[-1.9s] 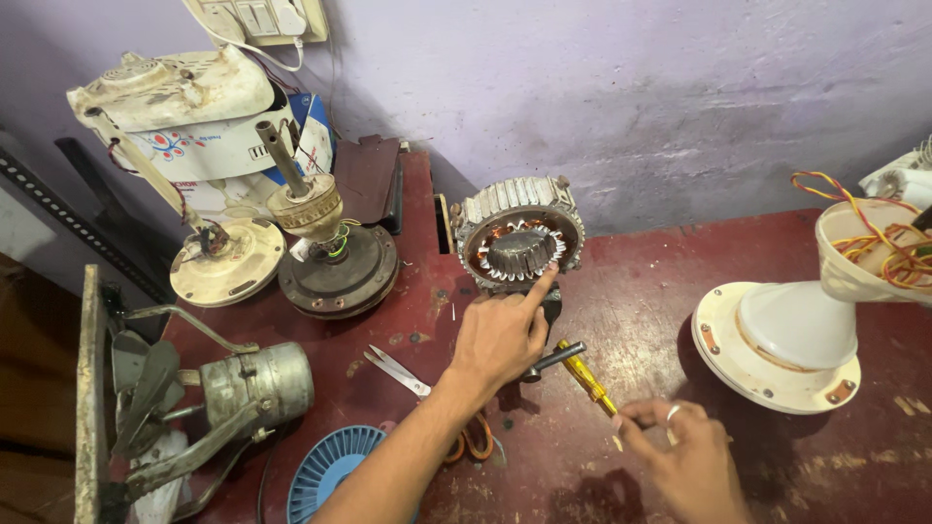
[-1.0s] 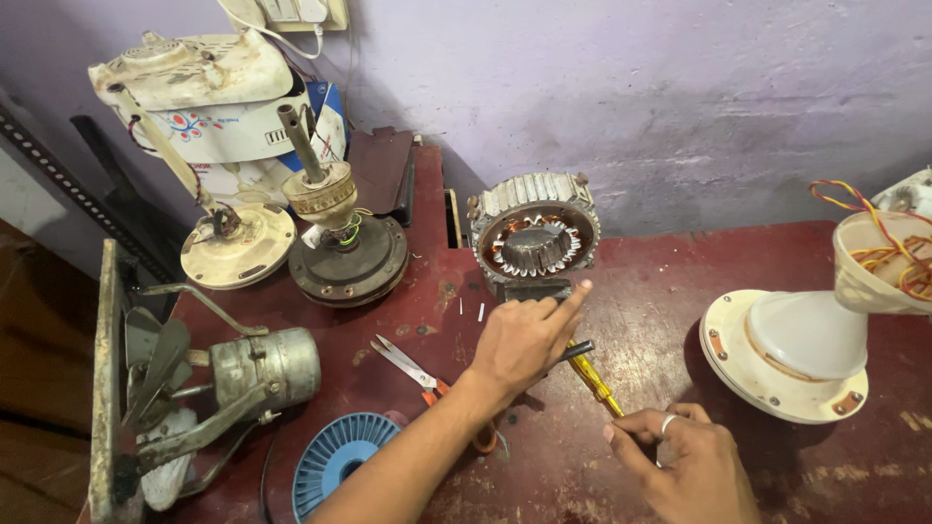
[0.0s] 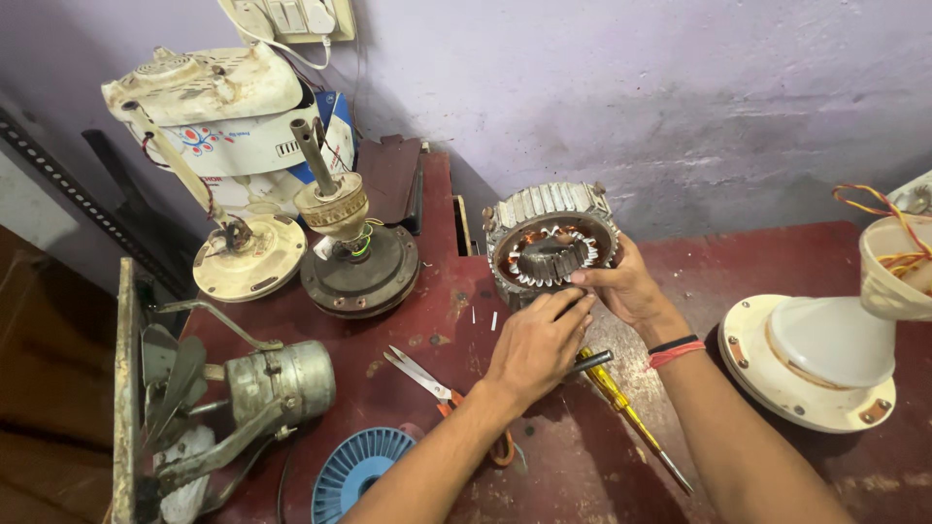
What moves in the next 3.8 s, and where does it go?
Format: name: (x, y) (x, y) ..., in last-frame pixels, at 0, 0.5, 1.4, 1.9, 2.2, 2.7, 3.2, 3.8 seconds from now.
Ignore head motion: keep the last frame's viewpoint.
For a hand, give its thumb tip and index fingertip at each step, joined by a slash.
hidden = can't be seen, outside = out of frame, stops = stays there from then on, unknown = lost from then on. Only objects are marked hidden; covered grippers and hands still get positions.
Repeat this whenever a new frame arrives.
thin copper winding wire: (580, 285) hidden hidden hidden hidden hidden (583, 293) (613, 403)
left hand: (588, 325)/(591, 300) (607, 375)/(598, 375) (560, 317)/(563, 283) stops
right hand: (574, 279)/(570, 229) (582, 278)/(579, 230) (576, 289)/(576, 233) (577, 286)/(575, 233) (576, 285)/(575, 233) (581, 284)/(598, 234) (595, 293)/(600, 293) (621, 415)/(627, 417)

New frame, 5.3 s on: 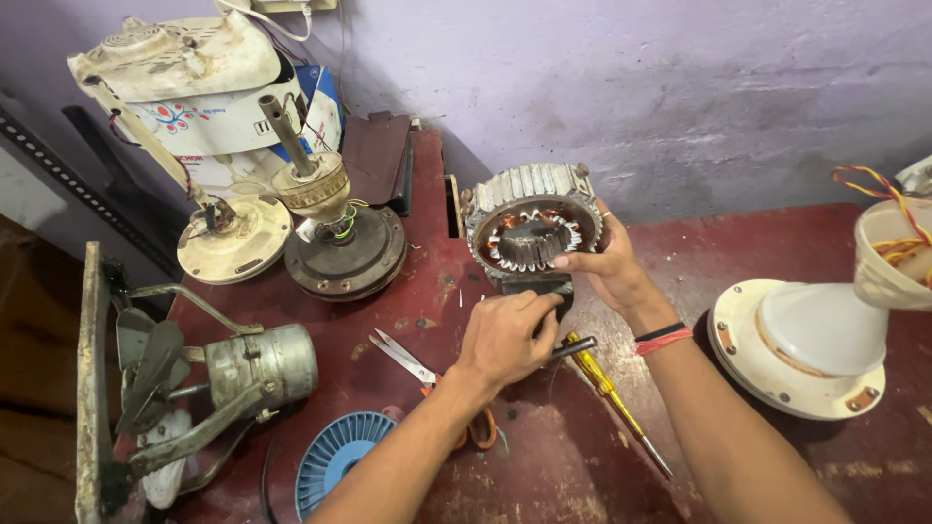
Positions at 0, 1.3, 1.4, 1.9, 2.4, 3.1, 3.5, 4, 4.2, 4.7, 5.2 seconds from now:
thin copper winding wire: hidden (565, 300) (561, 319) (567, 329) (564, 273) (547, 259) (552, 259) (545, 248) (539, 253) (547, 282) (536, 261)
left hand: (551, 315)/(558, 301) (547, 313)/(568, 270) (547, 312)/(572, 265) (549, 313)/(572, 269) (529, 298)/(540, 264) (522, 306)/(533, 257) (517, 301)/(528, 259) (521, 307)/(539, 264) (522, 310)/(539, 259) (515, 302)/(522, 259) (447, 203)/(468, 201)
right hand: (560, 265)/(570, 201) (573, 300)/(586, 289) (567, 324)/(573, 319) (572, 337)/(574, 328) (572, 276)/(575, 266) (556, 262)/(568, 254) (559, 259)/(567, 257) (549, 247)/(559, 245) (549, 257)/(560, 250) (553, 290)/(560, 280) (541, 263)/(545, 254)

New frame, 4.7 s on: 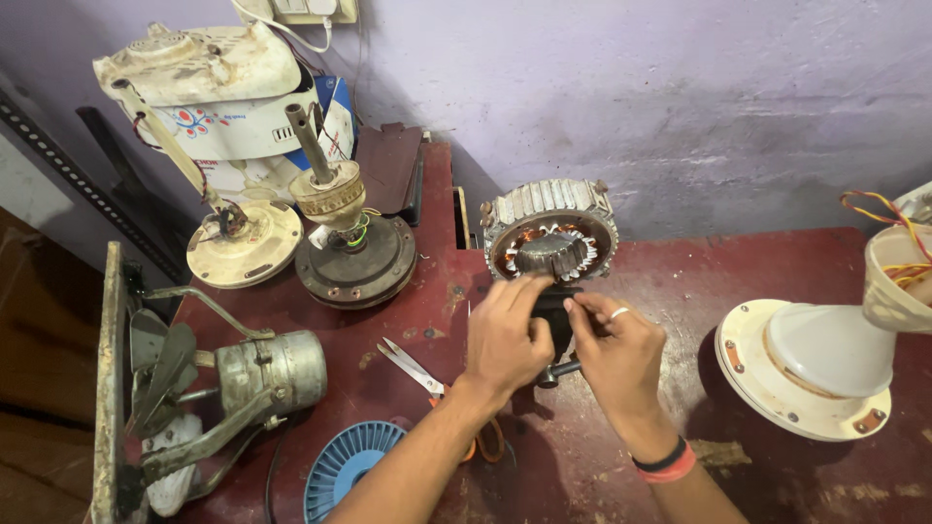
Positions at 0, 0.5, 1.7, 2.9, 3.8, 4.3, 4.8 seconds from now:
thin copper winding wire: (565, 297) (555, 276) (557, 291) (566, 274) (569, 270) (574, 279) (581, 285)
left hand: (533, 316)/(542, 273) (464, 216)/(484, 215) (490, 206)/(526, 214) stops
right hand: (571, 305)/(577, 295) (560, 278)/(564, 269) (560, 297)/(578, 291) (570, 276)/(579, 281) (574, 272)/(577, 282) (578, 280)/(582, 291) (584, 287)/(587, 299)

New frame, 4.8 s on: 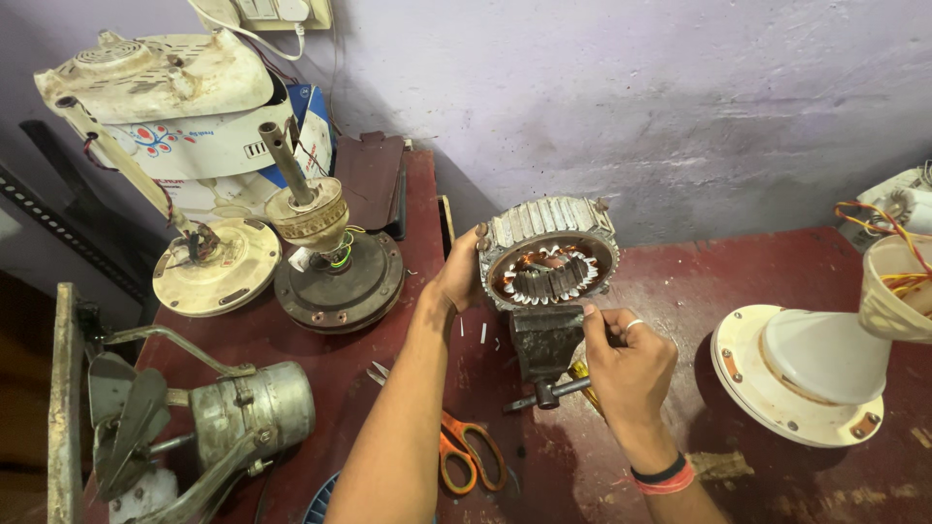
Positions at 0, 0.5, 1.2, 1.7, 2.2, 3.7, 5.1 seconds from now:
left hand: (488, 218)/(524, 224) (486, 220)/(524, 225) (483, 219)/(519, 224) (472, 220)/(486, 220) (581, 336)/(557, 357) (594, 395)/(576, 378) (578, 344)/(573, 309)
right hand: (591, 307)/(594, 319) (580, 310)/(609, 286) (572, 305)/(567, 252) (577, 308)/(570, 251) (601, 286)/(579, 248) (585, 297)/(578, 247) (576, 300)/(575, 250)

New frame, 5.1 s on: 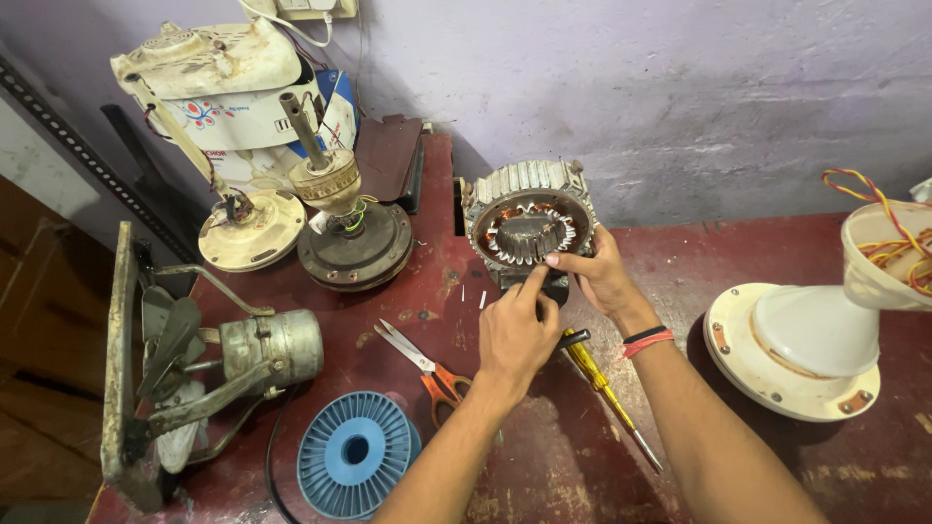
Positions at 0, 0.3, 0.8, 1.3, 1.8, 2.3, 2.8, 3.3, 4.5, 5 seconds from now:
thin copper winding wire: hidden hidden hidden hidden (577, 309) (585, 325) (563, 255) (539, 238) (540, 239) (539, 249)
left hand: (544, 296)/(543, 265) (545, 299)/(543, 264) (542, 306)/(543, 268) (514, 280)/(512, 269) (560, 287)/(578, 254) (553, 290)/(568, 257) (519, 276)/(522, 255) (514, 289)/(531, 248) (519, 294)/(537, 254) (519, 294)/(537, 247)
right hand: (551, 260)/(556, 215) (551, 262)/(554, 218) (550, 264)/(549, 222) (567, 257)/(577, 217) (581, 313)/(593, 302) (592, 332)/(596, 317) (571, 258)/(577, 251) (544, 239)/(552, 232) (545, 239)/(551, 233) (548, 248)/(556, 240)

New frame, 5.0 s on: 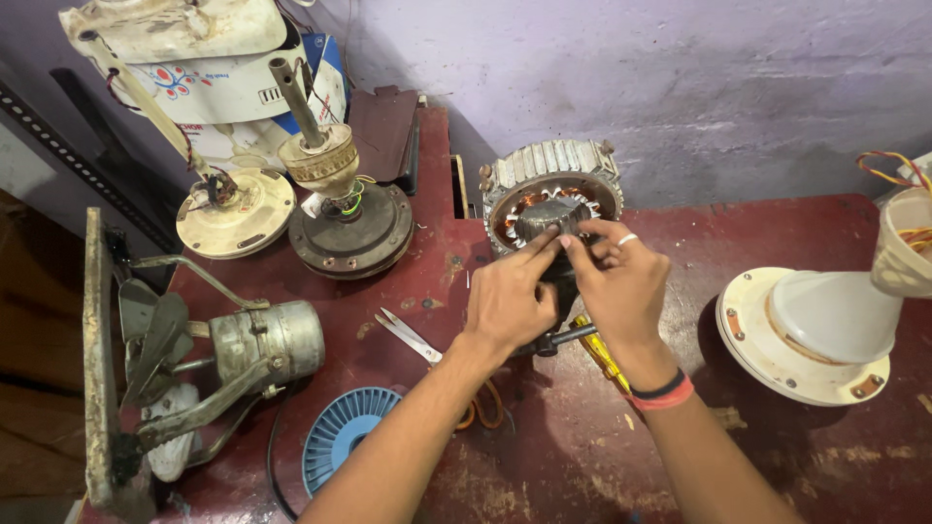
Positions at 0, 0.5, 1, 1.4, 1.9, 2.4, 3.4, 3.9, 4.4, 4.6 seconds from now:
thin copper winding wire: (564, 237) (574, 261) (569, 251) (568, 259) (564, 249) (586, 250) (564, 258) (566, 262) (585, 280) (589, 286)
left hand: (542, 286)/(562, 235) (544, 263)/(552, 243) (552, 274)/(554, 230) (556, 273)/(554, 226) (569, 289)/(571, 279) (566, 264)/(574, 282) (563, 260)/(573, 283) (566, 265)/(576, 286) (590, 288)/(597, 272) (596, 293)/(603, 267)
right hand: (574, 237)/(582, 228) (580, 267)/(588, 257) (573, 254)/(580, 247) (573, 264)/(578, 252) (569, 240)/(581, 239) (607, 232)/(625, 216) (603, 229)/(572, 183) (615, 219)/(576, 184) (631, 211)/(577, 196) (626, 217)/(574, 195)

